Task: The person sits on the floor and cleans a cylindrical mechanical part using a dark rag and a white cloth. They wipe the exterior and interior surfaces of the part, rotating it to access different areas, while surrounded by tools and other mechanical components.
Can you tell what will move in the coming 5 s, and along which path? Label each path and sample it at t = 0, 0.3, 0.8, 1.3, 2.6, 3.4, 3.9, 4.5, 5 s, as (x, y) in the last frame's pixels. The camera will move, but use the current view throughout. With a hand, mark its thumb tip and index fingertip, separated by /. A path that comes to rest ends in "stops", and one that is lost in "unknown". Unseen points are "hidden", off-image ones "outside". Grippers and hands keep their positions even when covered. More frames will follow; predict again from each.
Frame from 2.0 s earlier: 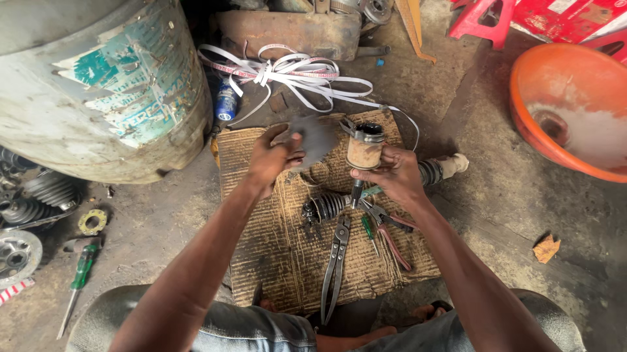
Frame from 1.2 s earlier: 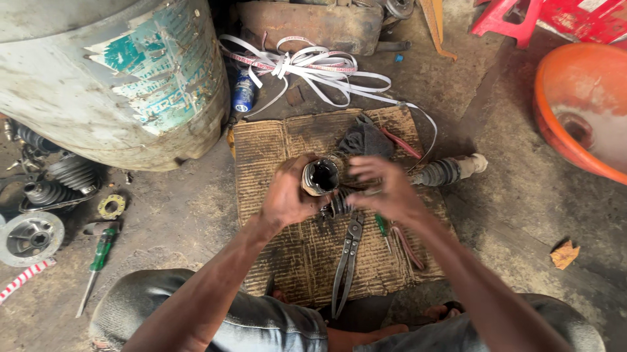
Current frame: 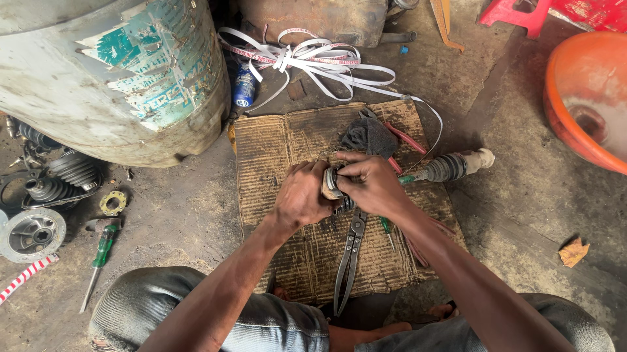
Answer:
cylindrical metal CV joint housing with stub shaft: (328, 183) (330, 183) (315, 171) (308, 158) (301, 206) stops
dark gray rag: (369, 135) (369, 135) (369, 135) (367, 137) (358, 135) (297, 116) (285, 64) (271, 135) (261, 144)
small black coil spring: hidden hidden (378, 138) (393, 129) (381, 93) (334, 86) hidden hidden (294, 128)
left hand: (328, 195)/(326, 172) (330, 202)/(325, 179) (321, 180)/(312, 166) (316, 172)/(301, 152) (325, 176)/(299, 162) (285, 51)/(290, 59) outside (230, 169)/(227, 177) (246, 168)/(236, 165)
right hand: (341, 185)/(337, 181) (343, 186)/(338, 179) (399, 138)/(396, 134) (388, 135)/(387, 148) (408, 96)/(387, 103) (353, 101)/(337, 105) outside (316, 146)/(315, 148) (312, 122)/(311, 126)

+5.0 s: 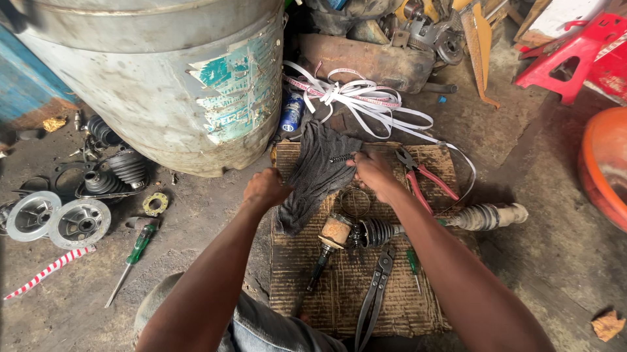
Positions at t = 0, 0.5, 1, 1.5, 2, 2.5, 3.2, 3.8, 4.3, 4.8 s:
cylindrical metal CV joint housing with stub shaft: (335, 233) (335, 233) (335, 233) (339, 233) (333, 201) (351, 220) (356, 238) (371, 228) (373, 204) (369, 199)
dark gray rag: (315, 171) (318, 167) (336, 173) (356, 170) stops
left hand: (289, 190)/(279, 186) (292, 168)/(281, 167) (277, 177)/(270, 177) (349, 244)/(339, 224) (333, 205)/(331, 196) (349, 242)/(356, 208) (340, 262)/(361, 233) (352, 242)/(366, 227) (358, 219)/(379, 194) (368, 217)/(372, 183)
right hand: (358, 155)/(355, 158) (344, 190)/(343, 181) (390, 200)/(382, 191) (428, 239)/(421, 229) (418, 238)/(412, 227) (404, 239)/(396, 210) (398, 240)/(363, 241) (400, 234)/(378, 235) (401, 227)/(384, 212) (376, 243)/(363, 205)

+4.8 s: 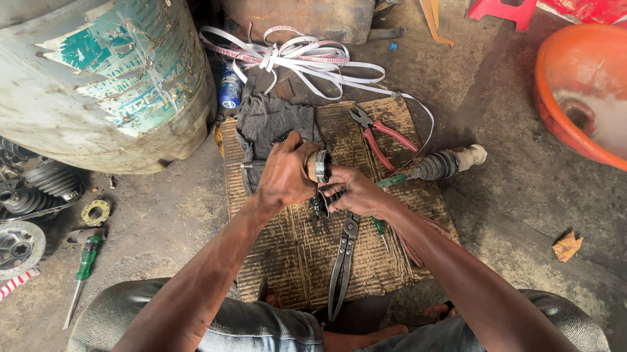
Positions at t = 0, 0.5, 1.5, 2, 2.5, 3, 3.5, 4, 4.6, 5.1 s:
cylindrical metal CV joint housing with stub shaft: (313, 166) (315, 166) (315, 160) (317, 160) (273, 142) (227, 122) (232, 121) stops
left hand: (317, 186)/(316, 149) (313, 181)/(314, 149) (306, 183)/(309, 143) (306, 173)/(309, 145) (275, 150)/(265, 125) (243, 133)/(224, 131) (247, 134)/(228, 128) (244, 134)/(227, 130) (245, 137)/(230, 132) (245, 140)/(232, 132)
right hand: (332, 210)/(314, 174) (334, 206)/(318, 177) (333, 214)/(327, 184) (338, 199)/(325, 171) (330, 196)/(330, 159) (313, 151)/(307, 129) (318, 180)/(307, 163) (293, 192)/(287, 171) (288, 181)/(286, 174) (277, 200)/(272, 186)

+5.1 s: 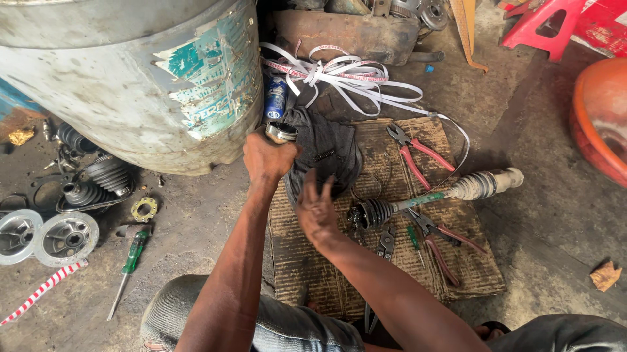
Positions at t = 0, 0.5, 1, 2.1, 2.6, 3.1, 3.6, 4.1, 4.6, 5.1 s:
cylindrical metal CV joint housing with stub shaft: (280, 134) (282, 134) (328, 164) (352, 174) (348, 187) (343, 185) (346, 174) (340, 160) (338, 155) (336, 154)
left hand: (295, 149)/(281, 142) (297, 150)/(284, 141) (331, 183)/(335, 157) (347, 205)/(362, 164) (329, 212)/(342, 183) (323, 210)/(343, 175) (324, 198)/(350, 171) (333, 177)/(348, 162) (330, 172)/(342, 155) (340, 176)/(338, 144)
right hand: (313, 208)/(308, 194) (318, 211)/(315, 210) (382, 206)/(369, 168) (426, 185)/(383, 175) (384, 152)/(344, 178) (398, 179)/(353, 189) (389, 200)/(358, 180) (364, 202)/(344, 165) (364, 196)/(348, 164) (353, 201)/(342, 160)

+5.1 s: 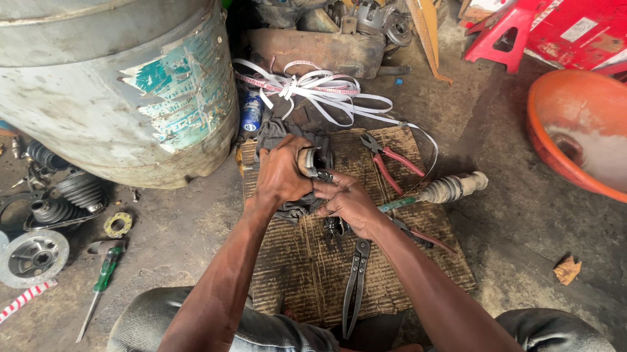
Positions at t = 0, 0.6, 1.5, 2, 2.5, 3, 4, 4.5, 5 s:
cylindrical metal CV joint housing with stub shaft: (310, 162) (303, 159) (306, 161) (307, 164) (304, 163) (306, 165) (298, 159) (263, 139) (267, 144)
left hand: (314, 183)/(311, 153) (299, 178)/(305, 142) (307, 182)/(309, 141) (304, 185)/(313, 147) (299, 184)/(309, 148) (299, 184)/(310, 153) (293, 179)/(298, 147) (273, 152)/(258, 127) (273, 160)/(260, 133)
right hand: (328, 207)/(318, 168) (334, 194)/(312, 160) (320, 191)/(307, 163) (331, 196)/(316, 168) (335, 195)/(318, 158) (337, 199)/(317, 165) (332, 202)/(317, 165) (349, 167)/(324, 143) (347, 156)/(324, 151)

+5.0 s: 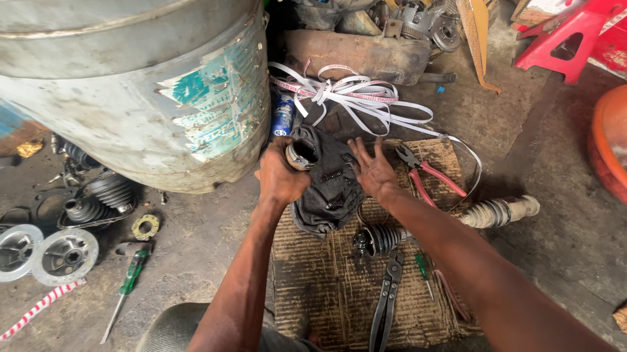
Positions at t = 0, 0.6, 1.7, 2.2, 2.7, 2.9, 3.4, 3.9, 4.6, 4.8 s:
cylindrical metal CV joint housing with stub shaft: (299, 155) (302, 156) (309, 160) (342, 173) (345, 174) (345, 176) (339, 174) (330, 173) stops
dark gray rag: (327, 182) (327, 182) (330, 183) (312, 160) stops
left hand: (305, 173)/(292, 143) (309, 172)/(296, 145) (323, 178)/(313, 146) (366, 186)/(352, 145) (356, 186)/(355, 153) (355, 187)/(351, 152) (345, 184)/(343, 149) (331, 183)/(332, 150) stops
right hand: (379, 168)/(354, 161) (364, 176)/(372, 181) (360, 193)/(351, 181) (378, 187)/(384, 159) (431, 172)/(357, 170) (403, 174)/(346, 169) (376, 192)/(343, 176) (361, 211)/(341, 171) (349, 203)/(328, 174) (354, 208)/(338, 170)

